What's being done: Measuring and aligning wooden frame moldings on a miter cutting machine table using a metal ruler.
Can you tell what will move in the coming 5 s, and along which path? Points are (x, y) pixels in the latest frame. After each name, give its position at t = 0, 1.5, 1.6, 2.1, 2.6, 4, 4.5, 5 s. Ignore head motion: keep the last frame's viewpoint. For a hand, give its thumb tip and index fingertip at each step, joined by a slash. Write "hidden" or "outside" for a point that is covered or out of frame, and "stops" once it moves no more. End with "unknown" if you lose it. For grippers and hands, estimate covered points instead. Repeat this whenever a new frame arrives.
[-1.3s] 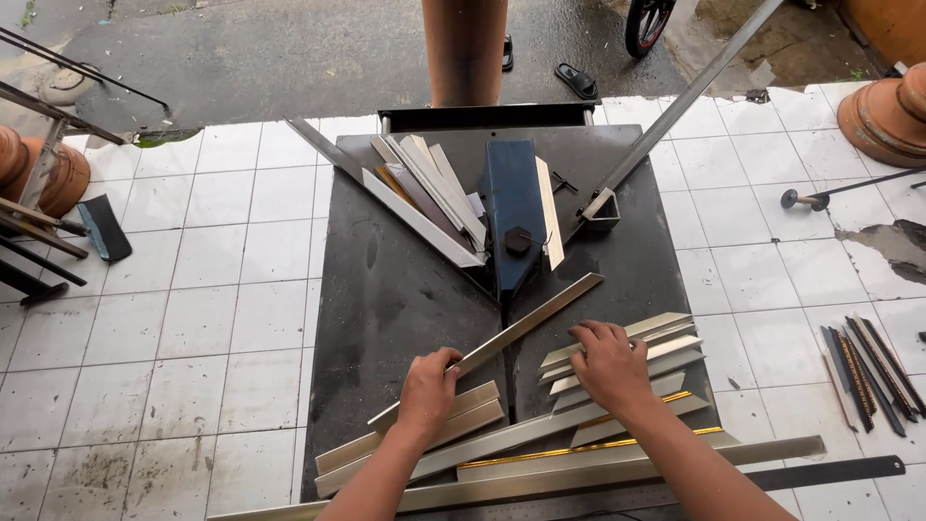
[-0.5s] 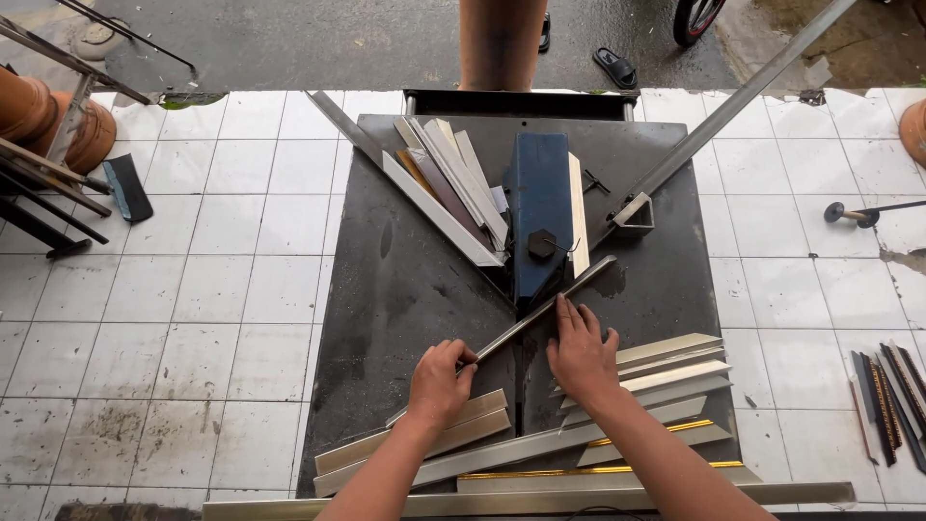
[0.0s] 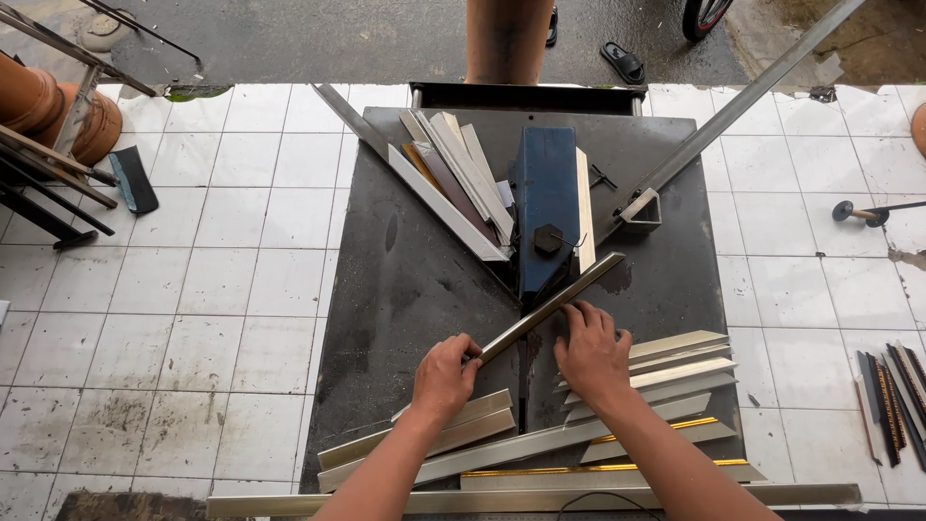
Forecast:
tan grooved molding length: (415, 428) (371, 464) (372, 458) (394, 465) stops
pale grooved molding length: (417, 450) (376, 477) (376, 475) (393, 480) stops
left hand: (476, 364)/(476, 358) (435, 392)/(452, 367) (441, 392)/(451, 367) (453, 386)/(459, 374) (462, 385)/(462, 380) (478, 383)/(473, 360) (480, 384)/(477, 363) (483, 380)/(484, 364)
right hand: (561, 340)/(566, 305) (446, 474)/(443, 438) (454, 452)/(455, 418) (556, 357)/(565, 327) (548, 348)/(550, 311) (550, 342)/(551, 306) (554, 344)/(553, 304) (557, 340)/(562, 297)

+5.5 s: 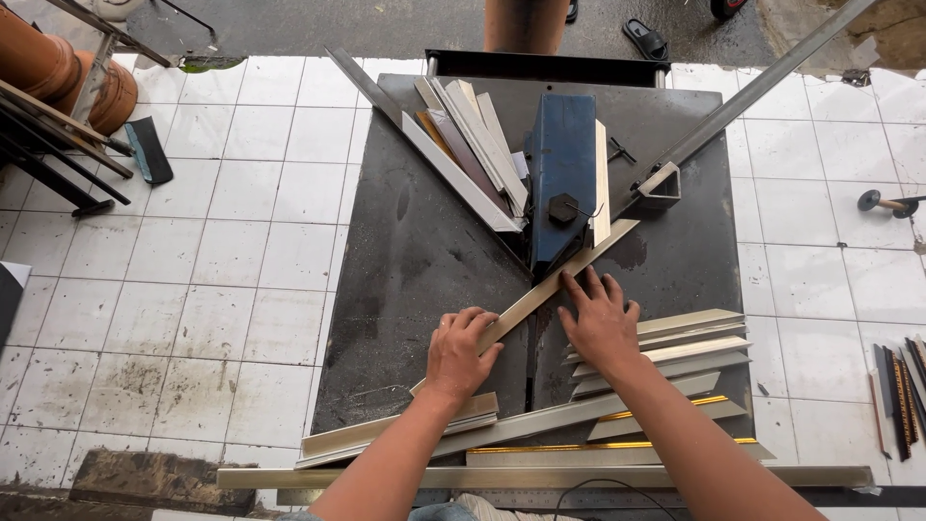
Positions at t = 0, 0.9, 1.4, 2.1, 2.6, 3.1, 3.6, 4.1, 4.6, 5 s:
champagne frame molding strip: (525, 305) (525, 307) (522, 307) (524, 308) (524, 307) (526, 307) (527, 304) (525, 269) (446, 311) (450, 280)
left hand: (497, 345)/(494, 322) (494, 345)/(494, 331) (489, 344)/(495, 323) (500, 343)/(501, 316) (497, 342)/(500, 325) (496, 342)/(498, 329) (497, 337)/(496, 331) (497, 299)/(495, 294) (459, 319)/(473, 313) (480, 339)/(483, 296)
right hand: (562, 309)/(564, 275) (578, 313)/(569, 276) (575, 313)/(577, 272) (571, 311)/(565, 276) (572, 311)/(569, 276) (577, 315)/(566, 278) (596, 320)/(568, 279) (594, 280)/(566, 240) (596, 318)/(566, 276) (595, 319)/(567, 277)

